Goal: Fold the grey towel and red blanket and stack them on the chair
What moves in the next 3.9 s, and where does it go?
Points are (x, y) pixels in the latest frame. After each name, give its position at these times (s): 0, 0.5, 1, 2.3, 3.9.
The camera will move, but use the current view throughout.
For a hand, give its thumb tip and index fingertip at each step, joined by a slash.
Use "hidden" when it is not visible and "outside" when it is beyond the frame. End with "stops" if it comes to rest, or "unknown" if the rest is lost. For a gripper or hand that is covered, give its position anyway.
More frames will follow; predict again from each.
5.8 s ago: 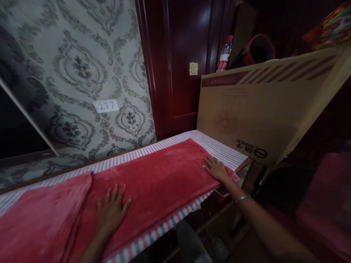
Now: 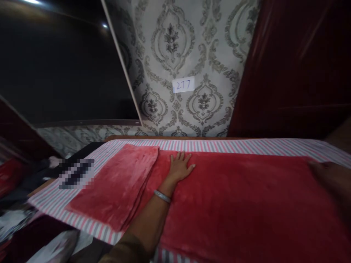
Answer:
red plush blanket: (200, 197) (186, 184) (183, 184) (158, 188) (160, 190)
left hand: (194, 165)/(190, 154) (193, 158)/(190, 150) (194, 160)/(193, 150) (196, 162)/(201, 165) (182, 162)/(181, 151)

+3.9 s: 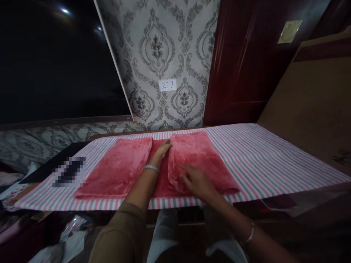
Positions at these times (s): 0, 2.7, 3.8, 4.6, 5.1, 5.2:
left hand: (173, 146)/(171, 139) (173, 142)/(173, 137) (175, 166)/(169, 153) (174, 177)/(170, 164) (172, 175)/(167, 173) (172, 175)/(167, 177)
right hand: (184, 174)/(178, 166) (195, 143)/(196, 137) unknown

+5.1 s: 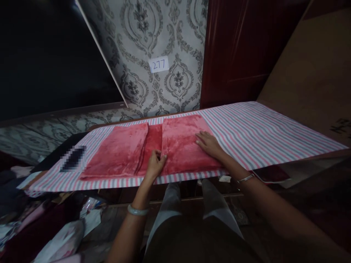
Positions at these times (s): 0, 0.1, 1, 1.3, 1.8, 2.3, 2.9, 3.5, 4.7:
left hand: (166, 155)/(162, 154) (166, 155)/(162, 157) (169, 153)/(164, 154) (169, 155)/(165, 156) (168, 156)/(167, 157) (168, 160)/(167, 162) (165, 155)/(163, 154) (166, 138)/(161, 131) (167, 148)/(159, 138)
right hand: (195, 141)/(194, 135) (193, 144)/(192, 139) (188, 151)/(184, 146) (185, 137)/(181, 133) (170, 121)/(170, 119) (164, 120)/(167, 124) (169, 121)/(168, 116) (197, 135)/(199, 127) (208, 145)/(210, 135)

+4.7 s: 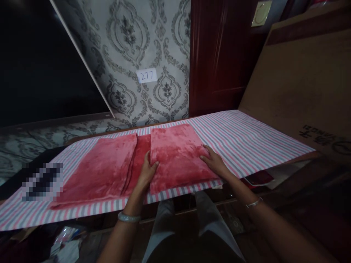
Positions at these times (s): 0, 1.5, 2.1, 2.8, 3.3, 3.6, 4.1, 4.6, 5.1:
red plush blanket: (140, 163) (140, 165) (141, 165) (140, 169) (141, 171) (139, 170) (139, 169) (140, 168) (140, 166)
left hand: (158, 161)/(150, 150) (173, 156)/(167, 145) (172, 155)/(167, 145) (168, 152)/(163, 142) (154, 132)/(150, 128) (153, 136)/(149, 131) (165, 135)/(162, 128) (167, 139)/(162, 133) (171, 150)/(165, 141)
right hand: (200, 156)/(201, 144) (183, 155)/(182, 145) (183, 153)/(182, 144) (182, 133)/(183, 129) stops

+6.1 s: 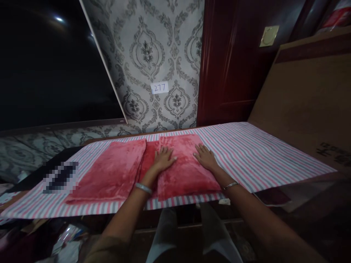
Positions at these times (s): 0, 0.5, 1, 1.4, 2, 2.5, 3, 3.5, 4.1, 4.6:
red plush blanket: (148, 168) (149, 169) (149, 170) (150, 170) (150, 170) (151, 172) (151, 173) (150, 172) (152, 175) (150, 175)
right hand: (194, 153)/(195, 146) (195, 154)/(196, 147) (195, 155)/(196, 148) (195, 155)/(196, 148) (184, 144)/(182, 141) (164, 140)/(165, 141) (163, 140)/(163, 138) (158, 146)/(159, 141) (144, 148)/(147, 144) (142, 146)/(146, 137)

